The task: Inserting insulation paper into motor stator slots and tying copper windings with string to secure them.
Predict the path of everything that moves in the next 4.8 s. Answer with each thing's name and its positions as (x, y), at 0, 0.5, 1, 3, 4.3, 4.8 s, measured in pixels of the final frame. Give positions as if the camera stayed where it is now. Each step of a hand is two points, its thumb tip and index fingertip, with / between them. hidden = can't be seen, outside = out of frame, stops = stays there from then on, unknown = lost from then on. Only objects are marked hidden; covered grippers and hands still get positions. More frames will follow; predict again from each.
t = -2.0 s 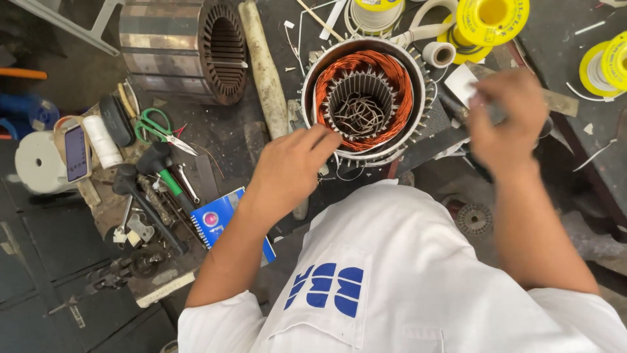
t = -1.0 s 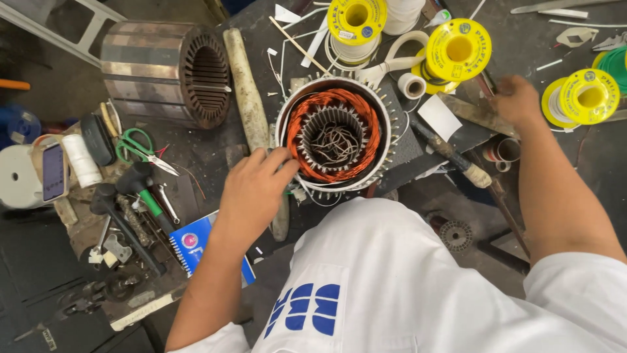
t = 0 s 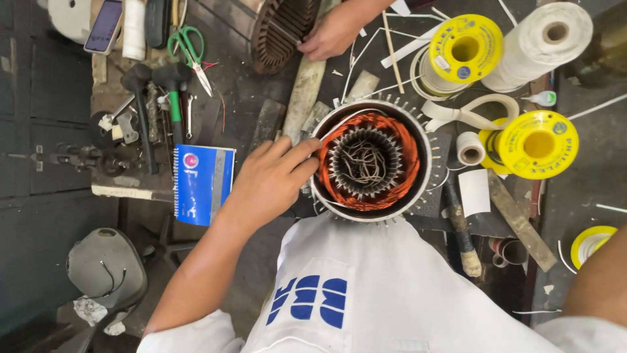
long flat metal file: (616, 157) (512, 182) (299, 129) hidden (324, 281) (326, 287)
left hand: (305, 163)/(316, 164) (293, 162)/(311, 161) (304, 158)/(311, 158) (305, 162)/(318, 157) (293, 206)/(314, 210) (282, 193)/(308, 202)

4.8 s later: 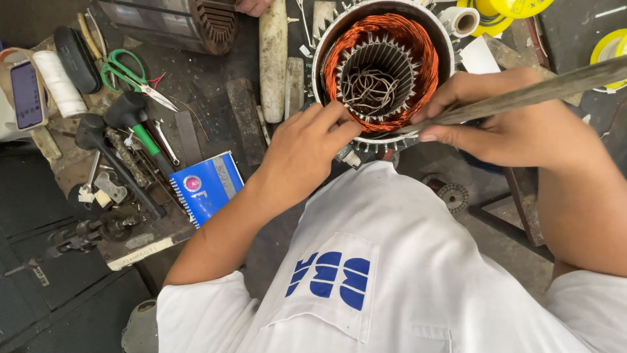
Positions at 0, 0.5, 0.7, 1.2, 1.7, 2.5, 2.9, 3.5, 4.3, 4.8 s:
long flat metal file: (519, 97) (588, 70) (554, 9) outside stops
white tying string: hidden (436, 129) (436, 129) (396, 133) (418, 126) (429, 109) (437, 82) (443, 74) (434, 97) (436, 97)
left hand: (322, 135)/(353, 128) (319, 124)/(337, 123) (307, 126)/(335, 120) (307, 114)/(332, 113) (332, 121)/(342, 126) (379, 123)/(389, 124) (360, 121)/(373, 123) (326, 115)/(334, 121) (288, 74)/(305, 87) (264, 45)/(271, 72)
right hand: (426, 139)/(430, 118) (596, 3)/(597, 28) (530, 30)/(558, 20) (431, 126)/(424, 124) (466, 106)/(443, 105) (455, 64)/(473, 66) (461, 42)/(478, 56) (460, 44)/(493, 47) (483, 81)/(509, 99) (519, 64)/(528, 94)

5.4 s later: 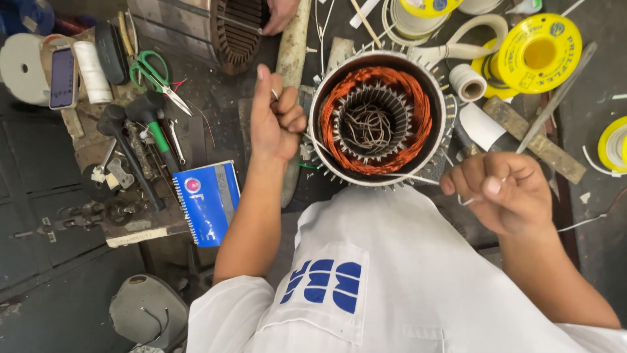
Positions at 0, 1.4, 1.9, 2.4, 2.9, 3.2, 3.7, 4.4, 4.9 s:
white tying string: (407, 176) (355, 192) (389, 191) (392, 189) (401, 194) (379, 206) (367, 209) (370, 201) (360, 212)
left hand: (264, 70)/(268, 103) (373, 245)/(373, 242) (387, 224)/(403, 185) (409, 224)/(432, 189) (401, 203)/(414, 219) (383, 221)/(385, 237) (353, 212)/(345, 232) (352, 201)/(353, 219) (344, 204)/(332, 221)
right hand: (485, 183)/(507, 191) (393, 216)/(377, 205) (409, 215)/(405, 198) (418, 200)/(417, 197) (417, 202)/(417, 205) (382, 215)/(381, 219) (366, 215)/(381, 203) (379, 222)/(393, 191) (380, 207)/(382, 198)

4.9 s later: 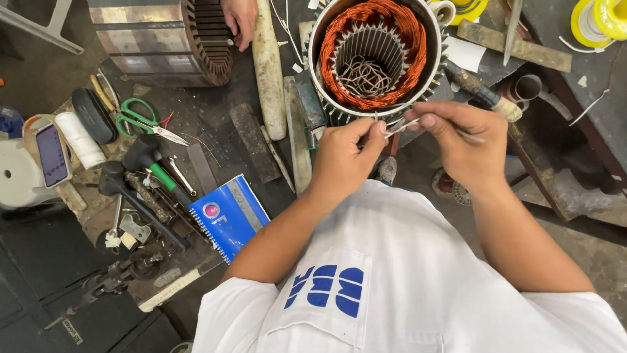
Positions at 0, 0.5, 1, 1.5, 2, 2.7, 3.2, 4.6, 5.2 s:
white tying string: (397, 129) (393, 102) (386, 106) (376, 105) (363, 129) (380, 124) (378, 122) (372, 131) (381, 132)
left hand: (380, 124)/(373, 151) (360, 103)/(343, 112) (336, 105)/(359, 107) (324, 99)/(348, 100) (306, 99)/(319, 103) (305, 81)/(323, 80) (317, 107)/(319, 95) (370, 145)/(374, 141) (377, 146)/(377, 154)
right hand: (414, 119)/(412, 109) (477, 91)/(438, 91) (437, 75)/(425, 83) (444, 77)/(415, 90) (446, 56)/(452, 71) (465, 32)/(461, 46) (476, 81)/(464, 98) (385, 141)/(391, 127) (391, 130)/(385, 123)

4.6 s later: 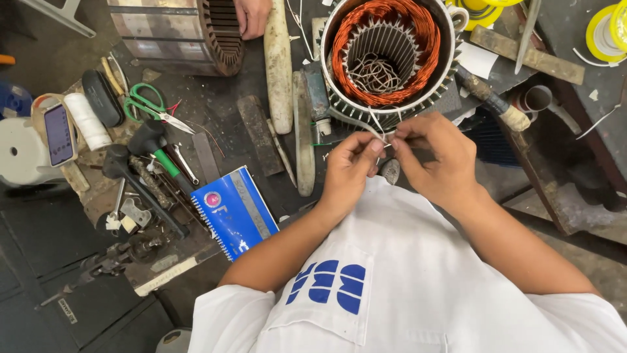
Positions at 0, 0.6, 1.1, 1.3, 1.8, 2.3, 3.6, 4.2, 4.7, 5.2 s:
white tying string: (382, 129) (387, 127) (387, 142) (391, 171) (334, 165) (385, 124) (397, 107) (433, 116) (448, 79) (451, 98)
left hand: (378, 143)/(383, 140) (386, 145)/(385, 153) (387, 148)/(379, 157) (389, 143)/(381, 156) (391, 146)/(390, 134) (349, 126)/(368, 129) (323, 83)/(353, 79) (317, 67)/(324, 82) (312, 61)/(326, 73) (350, 97)/(367, 89)
right hand: (394, 140)/(401, 126) (402, 129)/(396, 122) (403, 137)/(395, 137) (386, 145)/(381, 140) (344, 157)/(343, 157) (408, 133)/(408, 116) (454, 89)/(416, 92) (471, 57)/(468, 72) (489, 44)/(469, 52) (482, 104)/(450, 116)

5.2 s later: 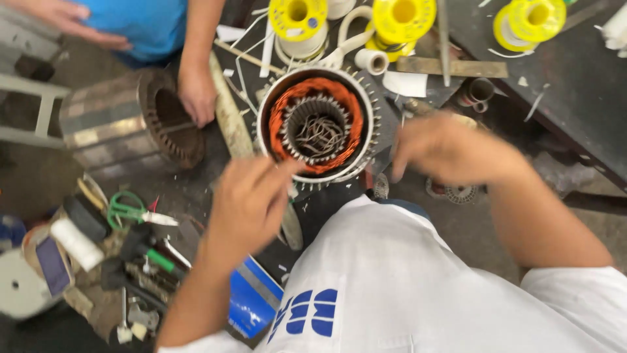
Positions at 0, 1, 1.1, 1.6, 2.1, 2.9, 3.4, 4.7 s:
white tying string: (390, 147) (407, 84) (407, 84) hidden hidden hidden hidden hidden
orange and black scissors: hidden hidden hidden outside outside outside outside (593, 124)
left hand: (295, 188)/(308, 176) outside outside outside outside outside outside (495, 157)/(482, 122)
right hand: (410, 160)/(386, 178) outside outside outside outside outside outside (623, 157)/(545, 154)

